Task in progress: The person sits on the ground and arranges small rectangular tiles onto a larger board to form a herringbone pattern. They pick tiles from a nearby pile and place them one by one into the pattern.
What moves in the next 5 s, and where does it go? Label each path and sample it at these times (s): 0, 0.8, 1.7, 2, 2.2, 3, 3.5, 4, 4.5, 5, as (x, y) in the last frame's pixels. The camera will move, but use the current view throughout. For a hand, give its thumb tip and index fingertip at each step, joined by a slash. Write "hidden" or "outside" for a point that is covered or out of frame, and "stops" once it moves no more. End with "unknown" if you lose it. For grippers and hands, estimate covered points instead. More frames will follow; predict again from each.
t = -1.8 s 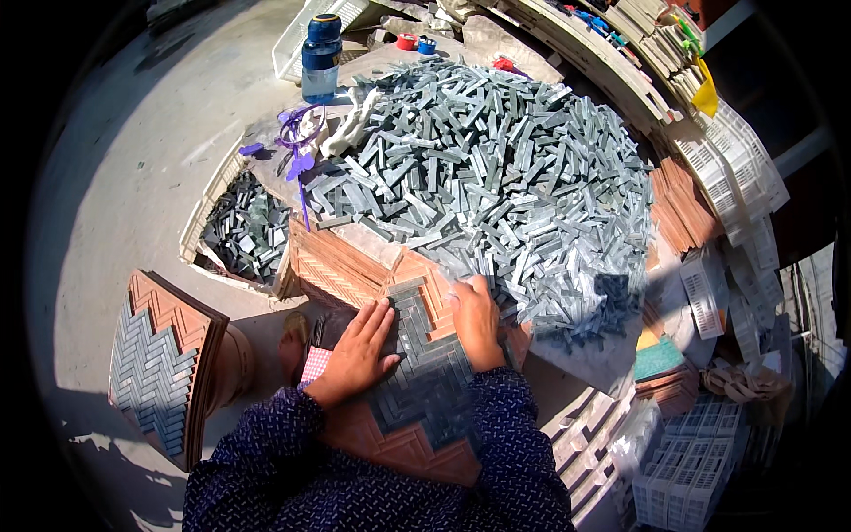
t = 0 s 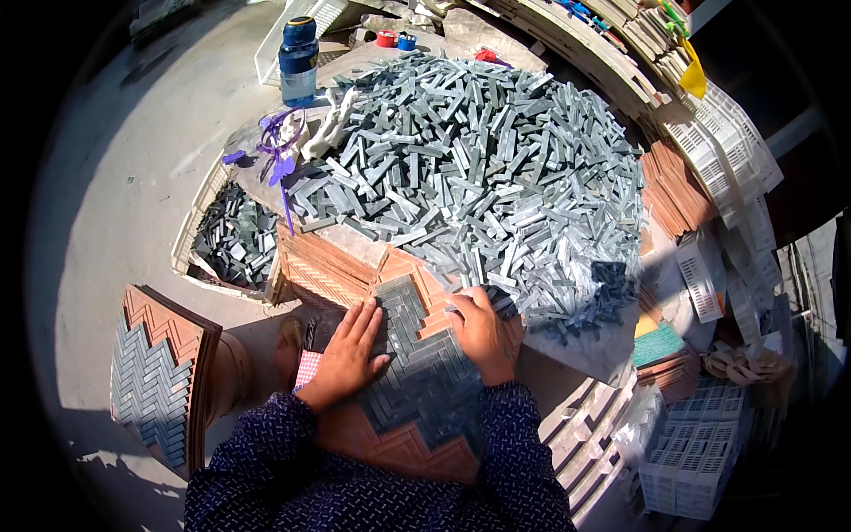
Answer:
small grey rectangular tile: (455, 305) (421, 294) hidden hidden hidden hidden hidden hidden hidden hidden
small grey rectangular tile: hidden (392, 272) (338, 354) (401, 334) (424, 342) hidden hidden hidden hidden hidden
right hand: (450, 312)/(450, 297) (414, 302)/(424, 295) (435, 324)/(431, 318) (444, 325)/(439, 306) (431, 346)/(426, 326) (481, 358)/(484, 348) (467, 324)/(469, 318) (457, 321)/(462, 307) (458, 325)/(456, 310) (475, 298)/(473, 293)

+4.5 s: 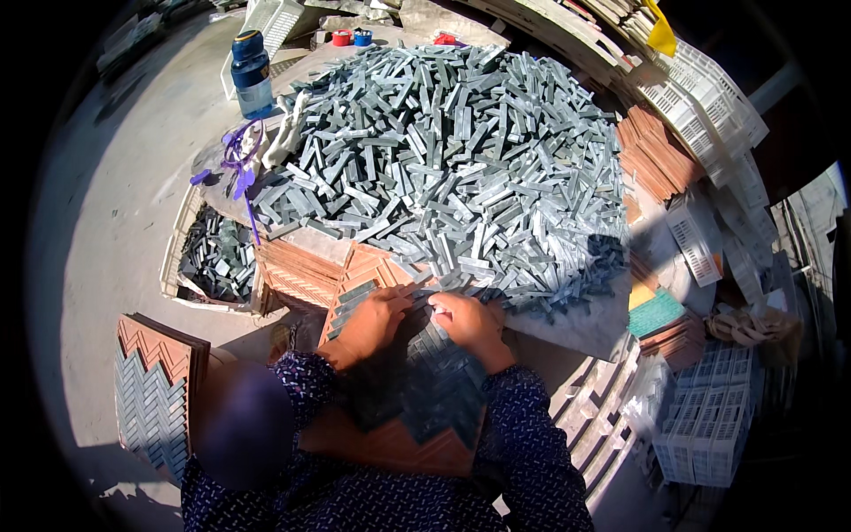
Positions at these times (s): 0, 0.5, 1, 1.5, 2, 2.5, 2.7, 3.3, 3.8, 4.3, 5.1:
left hand: (400, 315)/(410, 303) (413, 331)/(428, 319) (420, 323)/(432, 312) (408, 324)/(413, 315) (410, 325)/(419, 311) (373, 302)/(385, 290) (325, 364)/(325, 356) (326, 414)/(325, 402) (315, 372)/(310, 351) (327, 355)/(319, 327) (411, 272)/(418, 237)
right hand: (439, 315)/(435, 301) (451, 287)/(449, 281) (464, 315)/(466, 308) (435, 331)/(438, 326) (432, 326)/(435, 326) (444, 304)/(443, 278) (450, 296)/(451, 283) (511, 319)/(513, 317) (473, 403)/(491, 383) (485, 380)/(507, 355) (453, 291)/(474, 248)

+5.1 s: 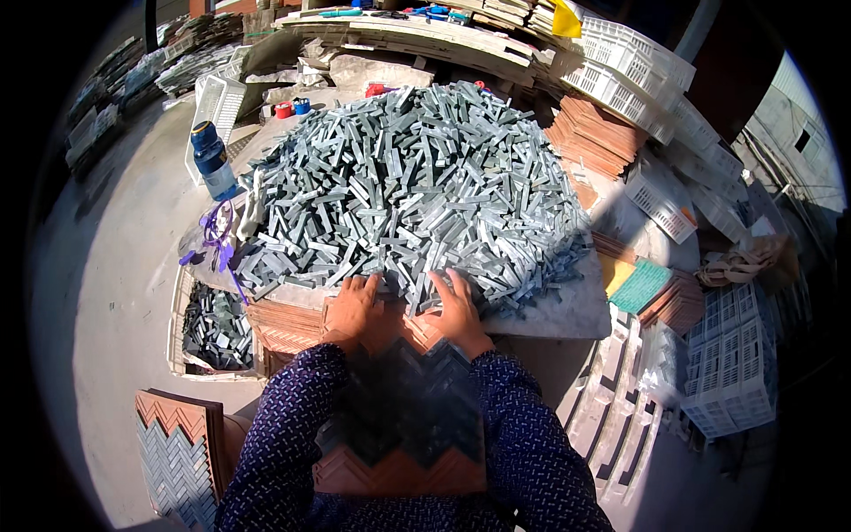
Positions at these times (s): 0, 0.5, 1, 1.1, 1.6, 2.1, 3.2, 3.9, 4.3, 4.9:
handful of grey tiles: (403, 293) (415, 284) (417, 261) (448, 230) hidden hidden hidden hidden hidden hidden
left hand: (386, 305)/(384, 272) (389, 294)/(397, 266) (417, 273)/(415, 251) (439, 251)/(433, 223) (355, 307)/(362, 287) (333, 422)/(337, 409) (409, 450)/(415, 441) (406, 415)/(400, 374) (410, 392)/(394, 345) unknown
right hand: (428, 313)/(434, 270) (418, 300)/(437, 265) (420, 265)/(426, 249) (444, 238)/(453, 223) (458, 302)/(458, 296) (424, 302)/(428, 298) (397, 339)/(399, 335) (445, 292)/(439, 277) (445, 300)/(444, 287) (452, 298)/(455, 296)

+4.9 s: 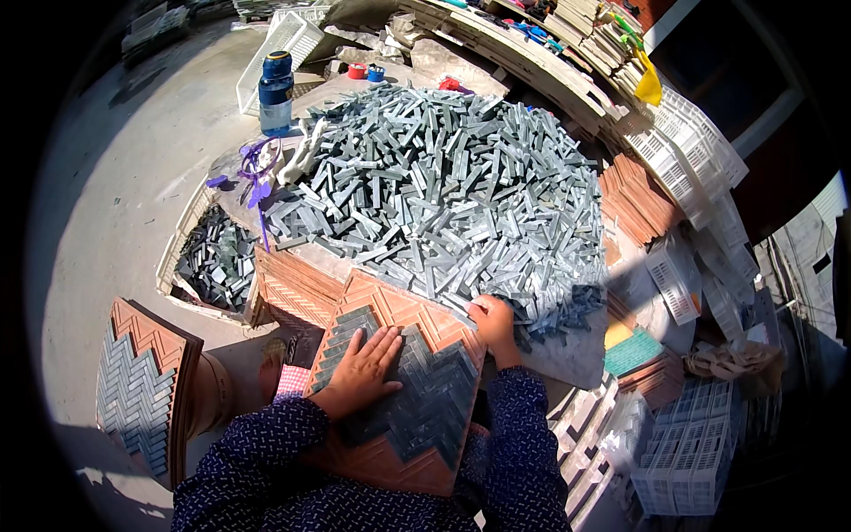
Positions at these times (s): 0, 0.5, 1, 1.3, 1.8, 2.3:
small grey rectangular tile: (475, 307) (427, 335) (424, 336) (424, 336) hidden hidden
right hand: (466, 310)/(469, 309) (437, 336)/(438, 341) (429, 336)/(437, 330) (428, 335)/(435, 332) (427, 326)/(430, 323) (465, 323)/(470, 312)

